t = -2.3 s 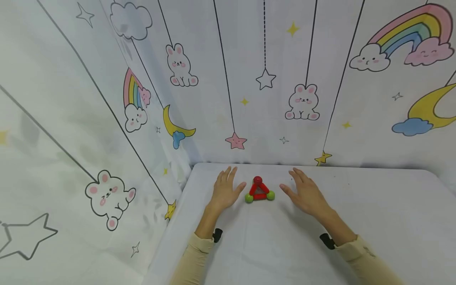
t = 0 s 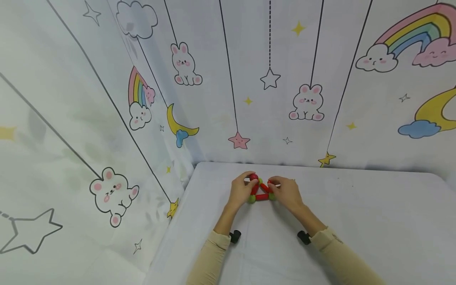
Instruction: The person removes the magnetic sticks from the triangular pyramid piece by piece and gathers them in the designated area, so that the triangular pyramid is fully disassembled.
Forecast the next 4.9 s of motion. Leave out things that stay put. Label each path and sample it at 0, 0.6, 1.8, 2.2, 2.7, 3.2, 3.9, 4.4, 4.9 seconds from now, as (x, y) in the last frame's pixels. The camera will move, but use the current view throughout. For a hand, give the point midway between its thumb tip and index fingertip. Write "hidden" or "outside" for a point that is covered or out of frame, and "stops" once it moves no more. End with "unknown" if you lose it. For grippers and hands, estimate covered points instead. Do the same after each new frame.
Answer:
red magnetic ball: (254, 177) (246, 177) (238, 183) (238, 189) (238, 189) (238, 189) (240, 191) stops
red magnetic stick: (254, 189) (249, 188) (245, 191) (246, 196) (245, 196) (245, 196) (248, 198) stops
red magnetic stick: hidden (252, 180) (249, 183) (248, 187) (247, 187) (248, 187) (247, 188) (250, 190) (251, 191)
left hand: (258, 177) (249, 177) (240, 183) (239, 188) (237, 182) (236, 179) (241, 183) (243, 187) (244, 187)
right hand: (270, 184) (280, 184) (291, 191) (294, 196) (290, 189) (271, 184) (251, 188) (248, 192) (248, 192)

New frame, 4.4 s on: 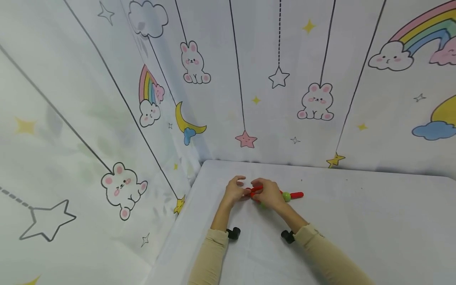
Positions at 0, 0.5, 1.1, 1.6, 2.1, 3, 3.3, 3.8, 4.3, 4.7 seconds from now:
red and green magnetic stick structure: (271, 196) (273, 197) (279, 197) (281, 197) (279, 197) (278, 197) stops
red magnetic ball: (247, 191) (249, 191) (242, 188) (241, 186) (235, 181) (230, 176) stops
left hand: (249, 186) (251, 186) (243, 183) (242, 181) (234, 176) (230, 172) (231, 172) (229, 172) (249, 179) (261, 189)
right hand: (254, 191) (254, 191) (256, 193) (257, 195) (260, 195) (267, 198) (268, 199) (268, 197) stops

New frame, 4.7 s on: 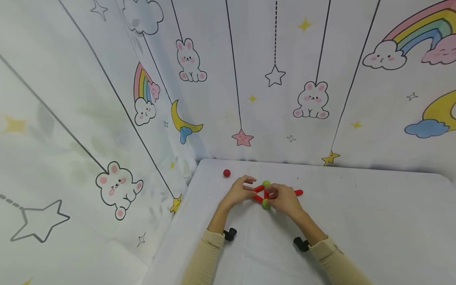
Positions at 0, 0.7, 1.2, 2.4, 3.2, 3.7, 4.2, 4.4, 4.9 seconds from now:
red magnetic stick: (258, 199) (258, 200) (258, 200) (258, 199) (243, 192) (232, 188) (225, 185) (224, 183) (222, 182)
left hand: (258, 188) (259, 191) (256, 191) (255, 190) (239, 185) (228, 182) (221, 178) (221, 176) (218, 174)

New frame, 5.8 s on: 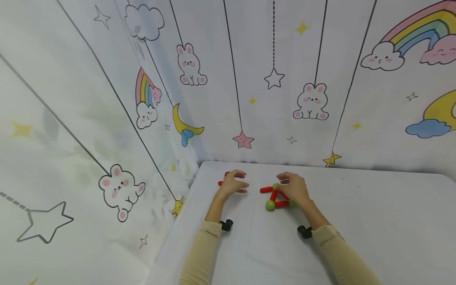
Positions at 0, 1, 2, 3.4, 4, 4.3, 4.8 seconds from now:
red magnetic stick: (266, 190) (266, 189) (265, 188) (249, 187) (231, 187) (226, 186) (224, 186)
left hand: (249, 180) (264, 185) (262, 184) (244, 180) (226, 179) (221, 180) (219, 181)

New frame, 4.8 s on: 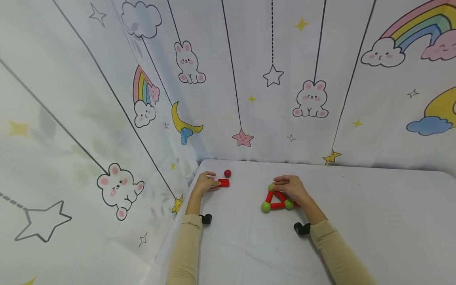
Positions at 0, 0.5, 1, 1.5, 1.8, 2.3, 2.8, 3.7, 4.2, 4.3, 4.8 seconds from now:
red and green magnetic stick structure: (276, 200) (276, 200) (276, 199) (275, 201) (275, 202) (276, 204) (275, 205) (281, 208) stops
green magnetic ball: (271, 188) (270, 188) (270, 188) (266, 189) (265, 190) (266, 190) (258, 188) (263, 190) (256, 180) (254, 179) (247, 172)
left hand: (219, 180) (221, 175) (245, 178) (263, 185) (267, 186) (268, 186) (260, 184) (264, 184) (256, 175) (255, 174) (246, 167)
right hand: (276, 184) (277, 187) (278, 189) (275, 188) (273, 189) (271, 188) (272, 189) (267, 189) (268, 192) stops

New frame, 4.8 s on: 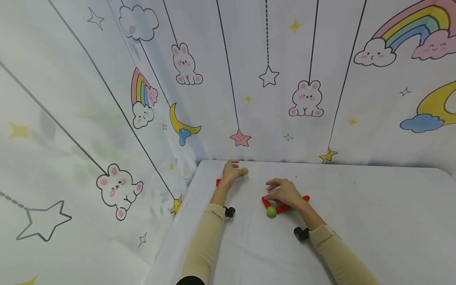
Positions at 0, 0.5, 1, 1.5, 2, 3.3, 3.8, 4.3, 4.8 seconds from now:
red magnetic stick: (266, 203) (265, 203) (265, 203) (265, 203) (265, 203) (264, 205) (262, 203) (263, 200) (251, 192)
left hand: (244, 167) (243, 167) (243, 167) (240, 164) (236, 160) (263, 193) (263, 195) (261, 191) (248, 185)
right hand: (267, 192) (272, 191) (276, 191) (277, 190) (279, 191) (268, 208) (267, 206) (272, 201) (275, 204)

